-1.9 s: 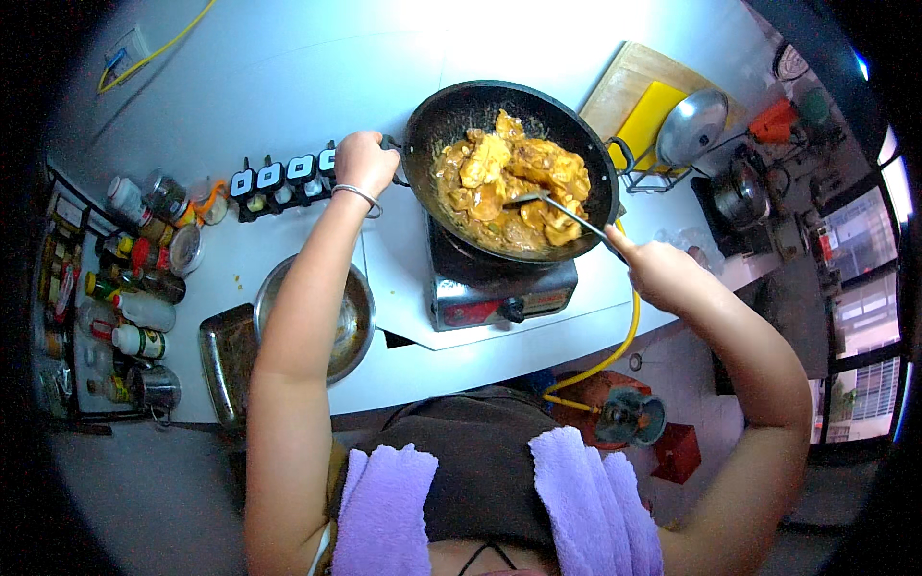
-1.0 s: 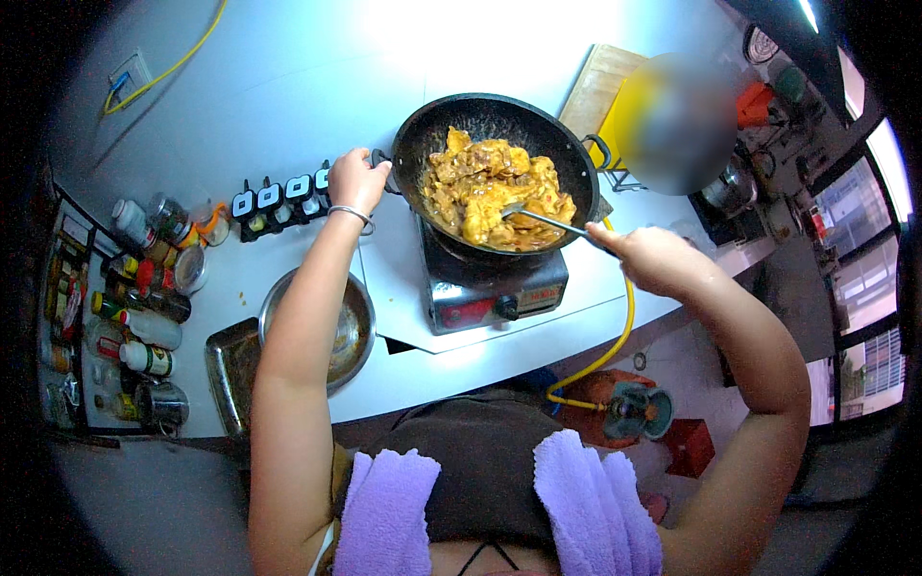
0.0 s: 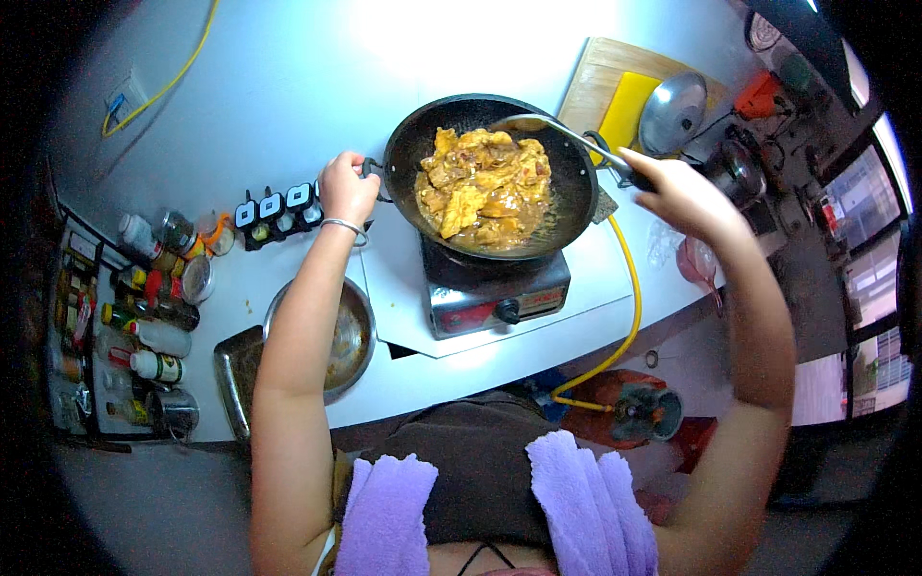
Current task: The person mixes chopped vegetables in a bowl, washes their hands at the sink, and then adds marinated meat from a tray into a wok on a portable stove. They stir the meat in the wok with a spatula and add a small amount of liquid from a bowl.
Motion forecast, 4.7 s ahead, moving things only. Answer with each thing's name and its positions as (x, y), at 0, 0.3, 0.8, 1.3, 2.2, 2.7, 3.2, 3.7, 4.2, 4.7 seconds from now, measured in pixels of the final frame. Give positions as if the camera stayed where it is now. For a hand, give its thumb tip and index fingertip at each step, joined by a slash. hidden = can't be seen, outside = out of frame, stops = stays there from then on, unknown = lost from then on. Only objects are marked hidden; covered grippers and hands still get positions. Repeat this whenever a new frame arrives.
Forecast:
metal spatula with dark handle: (579, 140) (549, 171) (518, 174) (537, 205) (618, 189) (586, 217) (557, 175) (551, 182) (549, 219) (549, 219)
left hand: (369, 176)/(360, 163) (369, 177)/(360, 163) (368, 178)/(359, 163) (366, 178)/(360, 164) (365, 190)/(354, 168) (322, 243)/(318, 220) (334, 284)/(335, 265) (319, 343)/(317, 326) (414, 412)/(418, 399) (524, 456)/(527, 443)
right hand: (638, 198)/(626, 153) (597, 217)/(585, 192) (566, 205)/(548, 186) (603, 255)/(578, 215) (679, 239)/(658, 195) (639, 277)/(623, 235) (597, 228)/(588, 191) (599, 247)/(588, 201) (572, 344)/(584, 293) (690, 480)/(709, 459)

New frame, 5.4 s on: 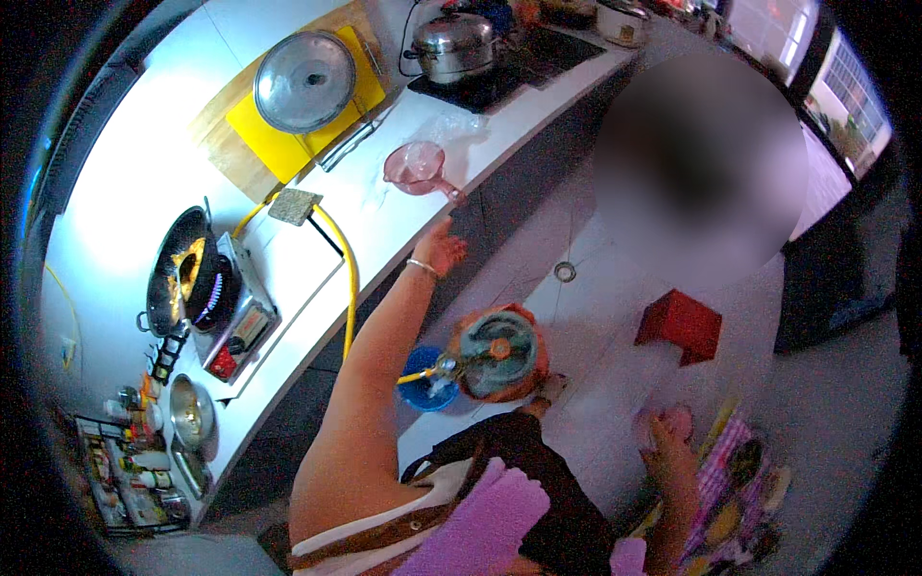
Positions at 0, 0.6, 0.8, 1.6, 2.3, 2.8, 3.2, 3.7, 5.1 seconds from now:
pink plastic water scoop: (416, 168) (405, 174) (386, 177) (203, 198) (153, 241) (151, 235) (228, 178) (472, 95) (529, 95)
left hand: (446, 223)/(456, 232) (424, 197)/(424, 197) (407, 207)/(406, 208) (225, 226)/(229, 228) (178, 262)/(179, 264) (171, 275)/(167, 280) (255, 217)/(254, 218) (486, 133)/(482, 132) (576, 348)/(577, 358)
right hand: (645, 450)/(657, 418) (737, 355)/(740, 343) (733, 298)/(730, 299) (620, 173)/(620, 173) (520, 157)/(522, 156) (509, 158)/(511, 157) (563, 157)/(564, 156) (537, 143)/(534, 152) (544, 94)/(538, 98)

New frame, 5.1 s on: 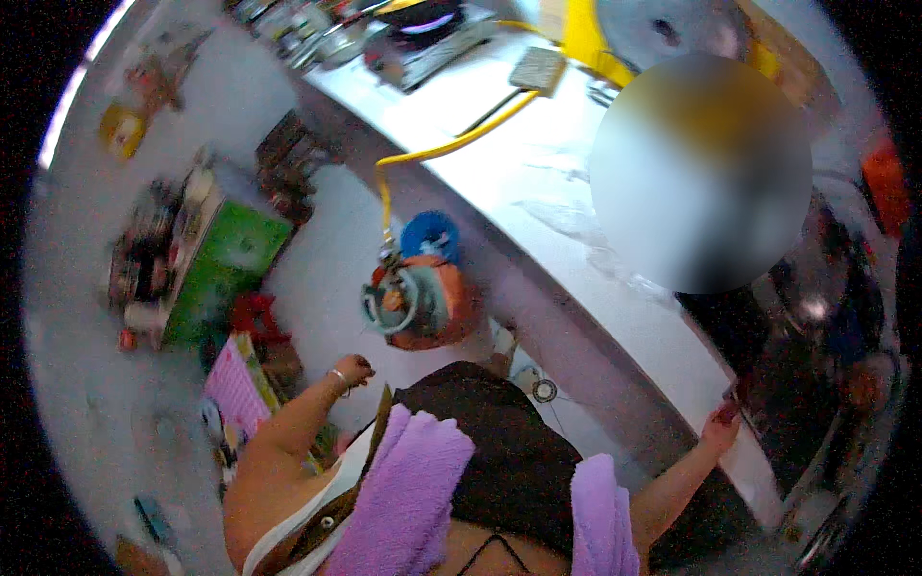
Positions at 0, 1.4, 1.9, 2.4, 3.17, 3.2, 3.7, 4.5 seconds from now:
metal spatula with dark handle: (379, 4) (379, 4) (379, 4) outside outside outside outside outside
left hand: (373, 370)/(369, 369) (269, 323)/(268, 318) (275, 221)/(276, 221) (315, 108)/(318, 101) (340, 48)/(345, 43) (341, 47)/(346, 42) outside outside
right hand: (739, 411)/(736, 401) (345, 125)/(363, 123) (369, 30)/(386, 13) outside outside outside outside (399, 3)/outside

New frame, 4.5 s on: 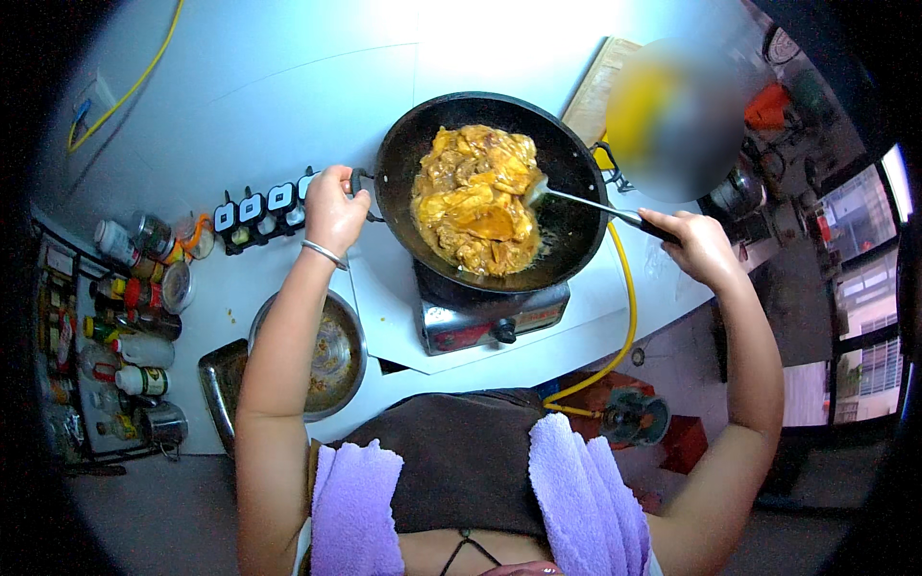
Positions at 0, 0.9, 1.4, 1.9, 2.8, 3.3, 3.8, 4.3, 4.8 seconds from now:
metal spatula with dark handle: (602, 207) (573, 135) (513, 165) (430, 130) (424, 184) (518, 176) (633, 270) (534, 243) (585, 268)
right hand: (669, 245)/(646, 214) (629, 143)/(619, 142) (606, 169)/(562, 152) (504, 91)/(466, 109) (522, 138)/(473, 148) (600, 173)/(566, 165) (735, 323)/(703, 267) (609, 300)/(584, 251) (672, 312)/(635, 276)

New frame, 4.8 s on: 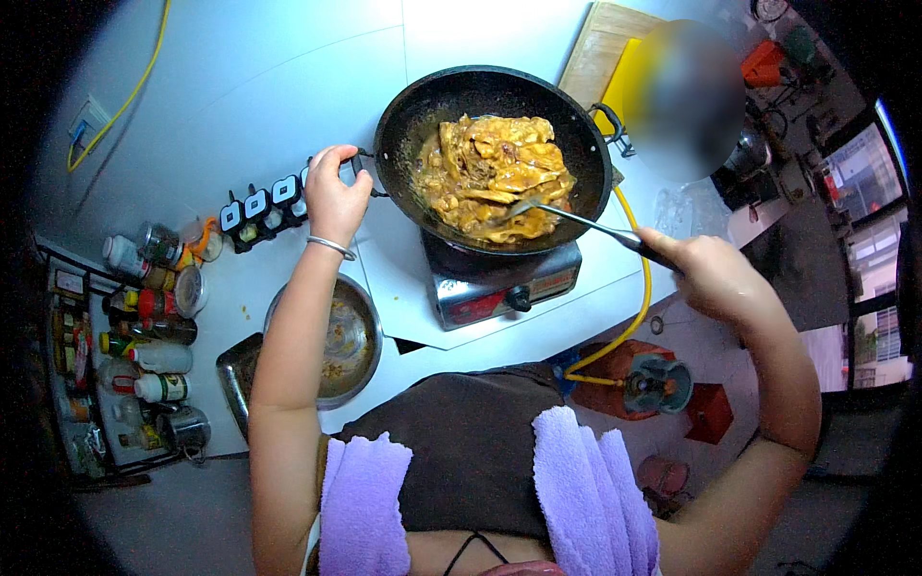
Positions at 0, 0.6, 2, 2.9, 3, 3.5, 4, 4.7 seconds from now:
metal spatula with dark handle: (594, 226) (550, 178) (603, 213) (591, 212) (612, 219) (599, 193) (601, 190) (589, 182)
left hand: (358, 172)/(352, 153) (362, 172)/(356, 154) (316, 293)/(308, 276) (338, 334)/(330, 318) (338, 338)/(330, 321) (345, 338)/(339, 323) (344, 348)/(338, 335) (356, 346)/(348, 332)
right hand: (684, 267)/(645, 234) (626, 230)/(597, 190) (695, 273)/(660, 226) (679, 275)/(649, 232) (695, 284)/(669, 242) (672, 259)/(662, 228) (693, 246)/(668, 200) (681, 245)/(654, 197)

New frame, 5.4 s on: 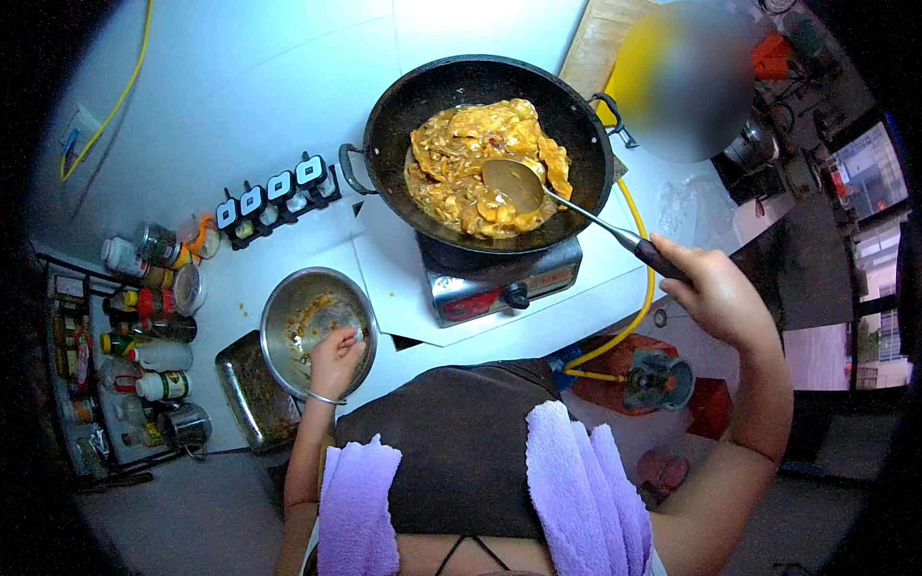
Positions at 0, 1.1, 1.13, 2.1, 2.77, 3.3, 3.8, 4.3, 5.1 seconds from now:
metal spatula with dark handle: (596, 220) (604, 223) (603, 222) (579, 214) (560, 227) (570, 248) (580, 198) (599, 216) (598, 207)
left hand: (359, 345)/(352, 329) (363, 351)/(355, 335) (363, 351)/(356, 336) (368, 356)/(363, 344) (373, 356)/(368, 342) (376, 356)/(370, 342) (370, 352)/(365, 336) (348, 350)/(345, 340) (297, 388)/(298, 390)
right hand: (669, 285)/(658, 239) (693, 287)/(679, 234) (694, 288)/(679, 234) (664, 285)/(652, 232) (656, 308)/(640, 251) (666, 283)/(640, 270) (676, 215)/(656, 194) (694, 249)/(687, 231) (739, 240)/(711, 214)

